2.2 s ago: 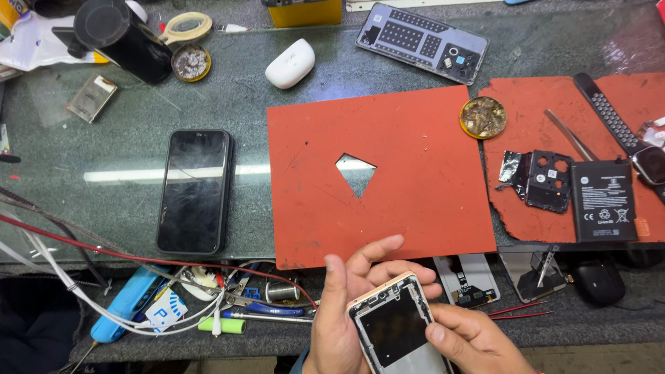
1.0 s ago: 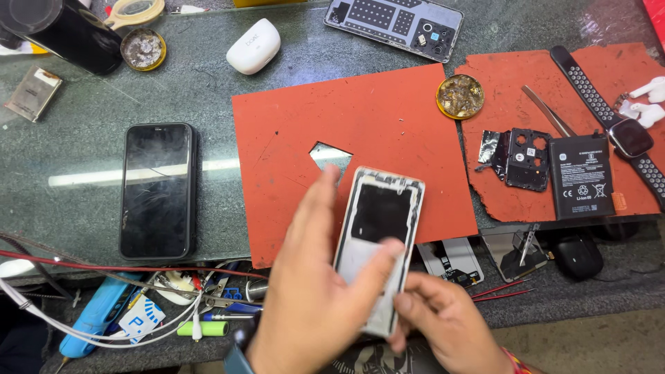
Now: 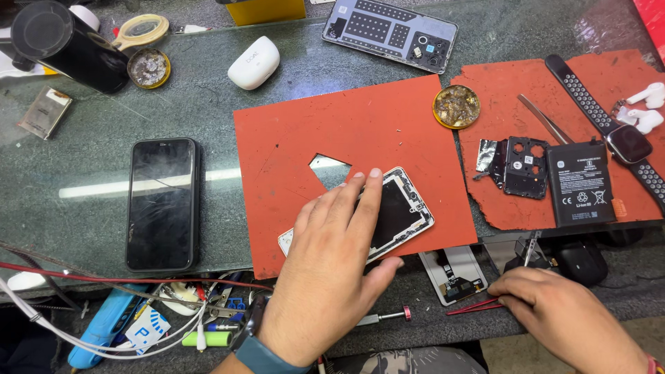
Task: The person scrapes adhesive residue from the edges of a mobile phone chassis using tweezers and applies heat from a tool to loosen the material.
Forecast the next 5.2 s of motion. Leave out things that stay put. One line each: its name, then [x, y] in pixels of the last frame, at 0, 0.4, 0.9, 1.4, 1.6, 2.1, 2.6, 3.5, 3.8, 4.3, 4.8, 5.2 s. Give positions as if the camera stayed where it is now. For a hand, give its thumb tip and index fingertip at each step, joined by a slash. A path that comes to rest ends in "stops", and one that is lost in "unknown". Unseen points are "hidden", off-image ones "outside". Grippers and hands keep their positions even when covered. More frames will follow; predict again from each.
red tweezers: [480, 306] [481, 307] [486, 309] [565, 273] [530, 265] [513, 258] [508, 266] [475, 288] [469, 288] [505, 274] [537, 309] [507, 284]
left hand: [394, 264]/[373, 172] [394, 258]/[380, 167] [394, 263]/[388, 173] [402, 262]/[384, 169] [403, 261]/[381, 165] [399, 262]/[373, 163] [400, 259]/[377, 162] [399, 262]/[387, 169] [399, 262]/[387, 172] [399, 264]/[384, 173] [387, 304]/[388, 286] [411, 257]/[375, 181]
right hand: [509, 308]/[499, 293] [508, 311]/[495, 296] [511, 319]/[495, 300] [547, 288]/[567, 262] [488, 264]/[517, 253] [470, 253]/[495, 246] [466, 256]/[492, 255] [445, 274]/[467, 277] [442, 270]/[459, 273] [476, 263]/[505, 260] [535, 322]/[540, 297] [470, 261]/[493, 260]

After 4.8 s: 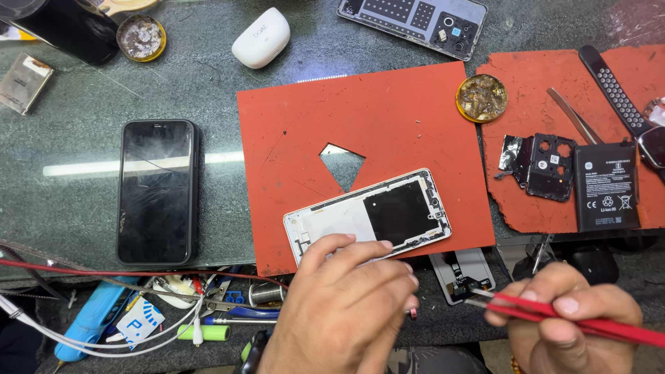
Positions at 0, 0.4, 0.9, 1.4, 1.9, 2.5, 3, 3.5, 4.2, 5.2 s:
red tweezers: [572, 319] [536, 289] [523, 290] [523, 288] [499, 300] [485, 294] [493, 291] [521, 330] [543, 306] [537, 264]
left hand: [408, 308]/[411, 290] [434, 258]/[400, 175] [429, 256]/[397, 168] [431, 257]/[400, 167] [433, 255]/[405, 171] [432, 254]/[406, 177] [430, 257]/[405, 179] [423, 283]/[434, 249] [385, 298]/[382, 258] [392, 269]/[385, 190]
right hand: [559, 327]/[565, 302] [487, 260]/[513, 260] [470, 254]/[493, 264] [471, 254]/[496, 267] [454, 260]/[478, 266] [445, 256]/[469, 263] [462, 259]/[486, 267] [456, 306]/[492, 298] [487, 283]/[515, 280] [485, 253]/[497, 253]

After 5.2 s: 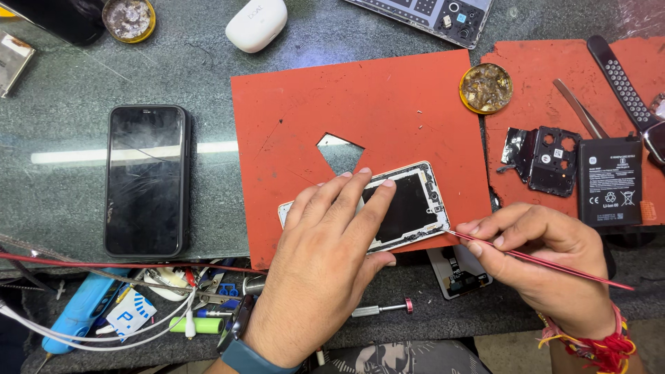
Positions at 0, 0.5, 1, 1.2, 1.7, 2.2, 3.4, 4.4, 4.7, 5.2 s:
red tweezers: [538, 260] [547, 258] [534, 274] [519, 286] [501, 290] [541, 299] [559, 255] [552, 249] [550, 245] [544, 239]
right hand: [486, 247]/[498, 248] [492, 247]/[509, 249] [477, 253]/[500, 260] [464, 256]/[491, 262] [456, 260]/[483, 262] [498, 242]/[499, 231] [486, 250]/[496, 239] [481, 240]/[491, 241] [482, 243]/[488, 240] [477, 241]/[487, 237]

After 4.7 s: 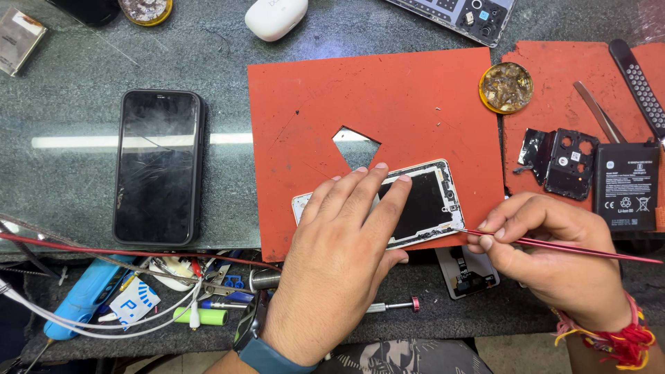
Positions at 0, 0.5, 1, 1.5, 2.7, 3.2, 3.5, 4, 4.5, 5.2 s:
red tweezers: [563, 247] [557, 241] [559, 243] [565, 241] [594, 293] [399, 305] [378, 303] [378, 304] [375, 304] [392, 306]
blue electric tool with thin metal tip: [85, 298] [85, 298] [85, 298] [85, 298] [85, 298] [85, 298] [85, 298] [91, 294] outside outside
left hand: [406, 258]/[401, 178] [406, 258]/[403, 178] [405, 258]/[407, 175] [438, 241]/[457, 215] [412, 239]/[398, 225] [311, 357]/[304, 348] [57, 333]/[41, 328] [108, 305]/[68, 287] outside outside
right hand: [494, 243]/[500, 240] [488, 241]/[499, 238] [497, 242]/[507, 237] [500, 235]/[516, 230] [548, 271]/[538, 264] [398, 322]/[398, 297] [394, 318]/[386, 287] [395, 320]/[388, 292] [404, 327]/[399, 296] outside/[389, 322]

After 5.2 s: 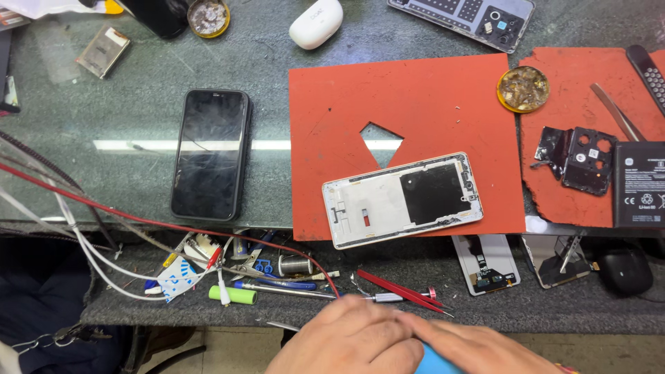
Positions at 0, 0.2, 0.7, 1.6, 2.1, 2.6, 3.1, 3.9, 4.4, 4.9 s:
white phone chassis with black panel: [402, 201] [402, 201] [415, 196] [358, 207] [365, 194] [355, 201] [355, 201] [357, 206] [360, 210] [361, 211]
blue electric tool with thin metal tip: [434, 362] [465, 326] [521, 333] [466, 338] [464, 339] [415, 347] [390, 358] [487, 346] [464, 359] [463, 365]
left hand: [400, 372]/[404, 354] [398, 310]/[387, 277] [435, 220]/[421, 161] [365, 199]/[343, 179] [354, 215]/[333, 183] [365, 271]/[388, 286] [283, 234]/[312, 242] [344, 248]/[322, 255] [373, 247]/[350, 214] [376, 249]/[351, 213]
right hand: [436, 373]/[408, 311] [483, 349]/[456, 304] [519, 351]/[488, 309] [470, 340]/[448, 312] [461, 346]/[443, 316] [406, 351]/[403, 333] [392, 368]/[382, 340] [470, 344]/[469, 304] [460, 373]/[451, 331] outside/[447, 335]

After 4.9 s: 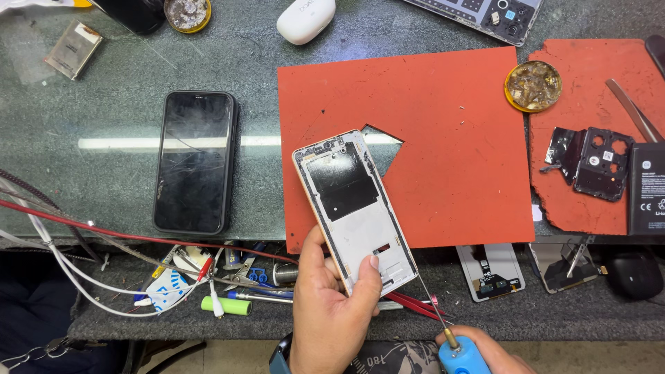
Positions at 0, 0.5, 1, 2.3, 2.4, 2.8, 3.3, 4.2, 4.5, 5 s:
right hand: outside/[447, 328] outside/[450, 332] outside/[458, 332] [455, 357]/[446, 320] [457, 362]/[443, 318] [452, 361]/[438, 317] [452, 365]/[440, 322] [452, 363]/[440, 320] [450, 361]/[438, 322] [446, 359]/[433, 323]

